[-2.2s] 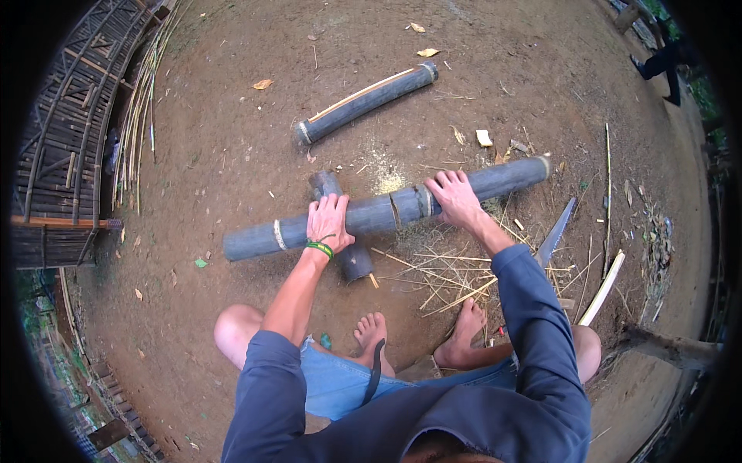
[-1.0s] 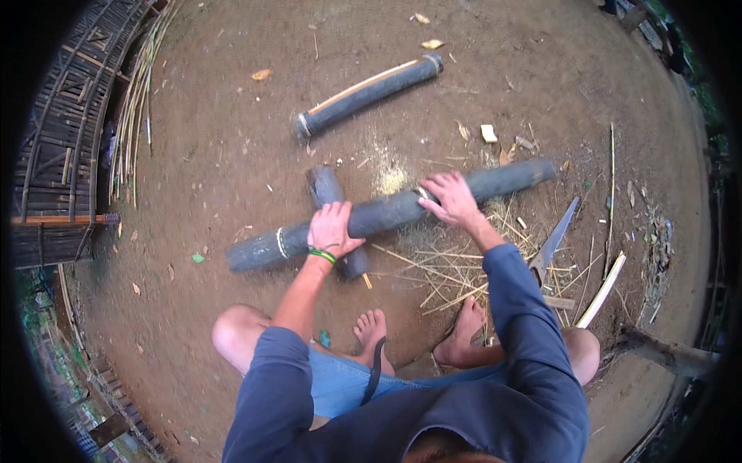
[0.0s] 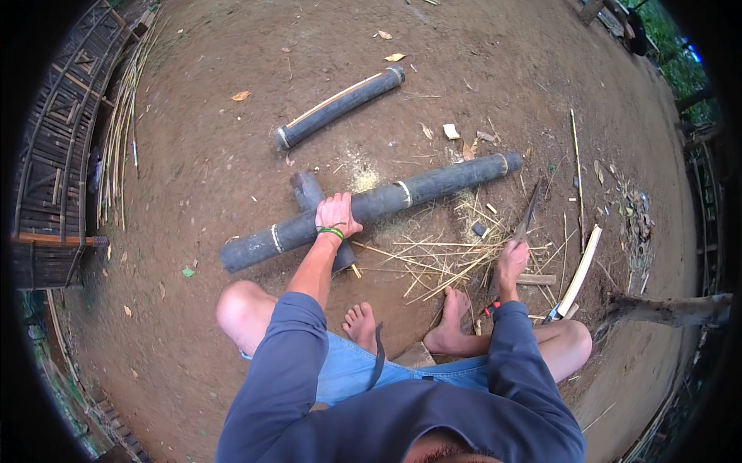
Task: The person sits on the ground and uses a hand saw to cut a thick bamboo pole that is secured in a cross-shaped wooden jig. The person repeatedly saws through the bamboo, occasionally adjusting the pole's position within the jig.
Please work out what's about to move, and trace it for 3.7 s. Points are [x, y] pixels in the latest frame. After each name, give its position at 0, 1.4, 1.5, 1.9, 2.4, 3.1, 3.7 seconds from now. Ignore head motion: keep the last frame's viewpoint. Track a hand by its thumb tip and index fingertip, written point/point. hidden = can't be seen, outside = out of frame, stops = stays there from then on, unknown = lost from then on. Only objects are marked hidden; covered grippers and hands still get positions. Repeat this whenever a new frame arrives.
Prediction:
hand saw with wooden handle: [522, 227] [388, 229] [392, 232] [385, 220] [384, 209] [377, 214] [382, 180]
left hand: [359, 228]/[347, 201] [360, 229]/[349, 202] [362, 230]/[351, 204] [362, 225]/[350, 199] [364, 217]/[349, 182] [367, 216]/[353, 194] [365, 221]/[349, 199]
right hand: [512, 237]/[516, 244] [415, 267]/[418, 275] [415, 263]/[416, 269] [401, 243]/[401, 251] [418, 238]/[416, 249] [406, 238]/[408, 248] [409, 213]/[406, 220]

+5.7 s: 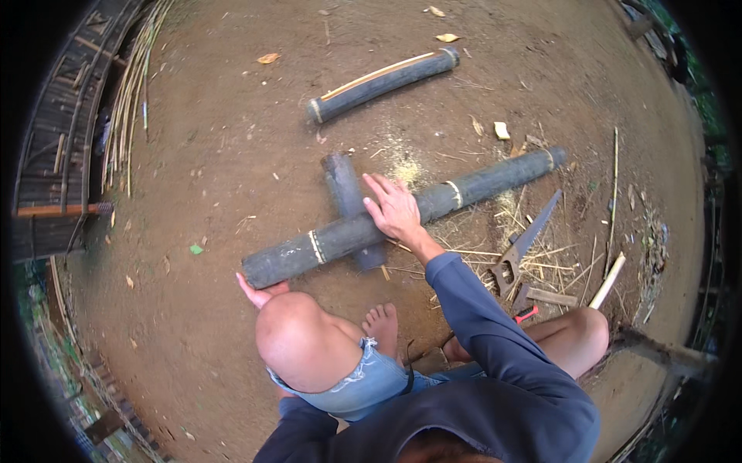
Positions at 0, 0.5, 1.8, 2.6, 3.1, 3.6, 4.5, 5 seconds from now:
long thick bamboo pole: [417, 210] [414, 203] [432, 217] [405, 200] [399, 203] [405, 203] [401, 194] [409, 185]
left hand: [233, 275]/[248, 256] [245, 257]/[231, 266] [310, 274]/[319, 242] [302, 260]/[315, 233] [322, 244]/[312, 206] [325, 233]/[324, 192] [330, 244]/[322, 208] [331, 236]/[326, 195]
right hand: [362, 202]/[365, 185] [405, 199]/[403, 172] [494, 215]/[474, 184] [462, 180]/[438, 160] [463, 199]/[440, 169] [445, 204]/[429, 176] [456, 196]/[431, 168] [451, 187]/[436, 162]

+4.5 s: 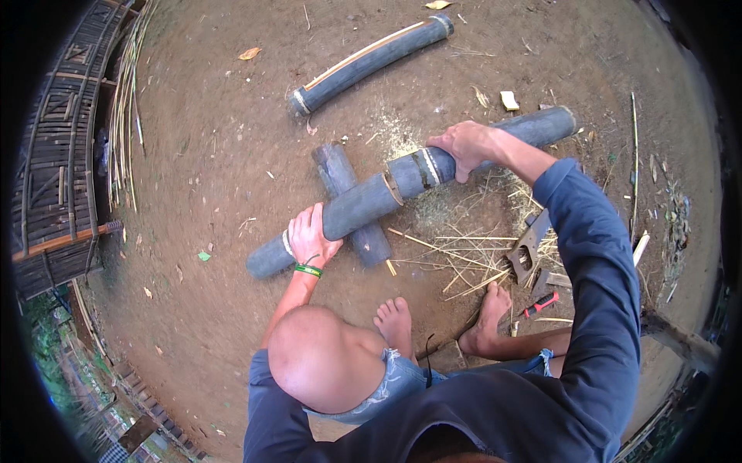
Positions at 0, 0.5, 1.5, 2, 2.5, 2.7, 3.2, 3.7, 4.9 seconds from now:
long thick bamboo pole: [403, 181] [412, 170] [405, 171] [403, 171] [404, 170] [396, 163] [395, 157] [397, 158] [413, 178]
hand saw with wooden handle: [533, 237] [533, 237] [525, 230] [432, 255] [429, 256] [431, 246] [449, 246] [473, 285] [418, 212]
left hand: [335, 239]/[320, 203] [334, 230]/[324, 189] [337, 230]/[324, 193] [336, 232]/[323, 194] [338, 233]/[326, 193] [335, 231]/[319, 191] [336, 229]/[320, 189] [349, 219]/[323, 180] [361, 220]/[353, 177]
right hand: [464, 179]/[434, 149] [459, 169]/[439, 142] [505, 282]/[506, 282] [440, 305]/[452, 305] [432, 295]/[435, 289] [444, 298]/[447, 295] [464, 292]/[467, 293] [490, 342]/[495, 340] [426, 254]/[430, 258]

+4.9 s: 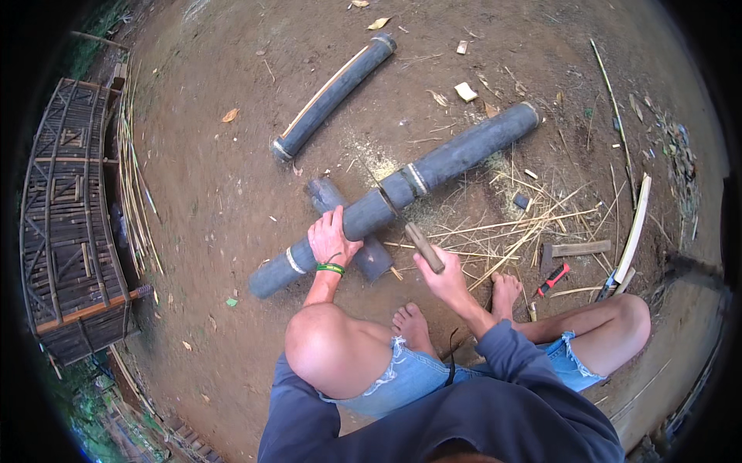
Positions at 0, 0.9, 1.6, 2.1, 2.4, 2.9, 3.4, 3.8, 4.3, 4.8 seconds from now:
long thick bamboo pole: [394, 192] [399, 199] [396, 193] [390, 186] [393, 190] [399, 190] [397, 187] [393, 179] [387, 177] [392, 183]
hand saw with wooden handle: [403, 221] [413, 247] [409, 246] [431, 246] [432, 278] [425, 265] [435, 280] [436, 282] [448, 274] [412, 237]
left hand: [358, 241]/[341, 205] [356, 244]/[345, 204] [354, 237]/[343, 198] [357, 232]/[343, 193] [357, 233]/[343, 197] [362, 232]/[348, 195] [359, 228]/[345, 192] [357, 219]/[341, 184] [355, 219]/[339, 185] [360, 224]/[344, 190]
right hand: [417, 258]/[423, 261] [420, 284]/[425, 282] [416, 282]/[419, 280] [442, 299]/[450, 308] [447, 327]/[452, 333] [436, 312]/[439, 312] [440, 311]/[445, 310] [445, 319]/[451, 325] [464, 325]/[468, 324] [426, 271]/[432, 276]

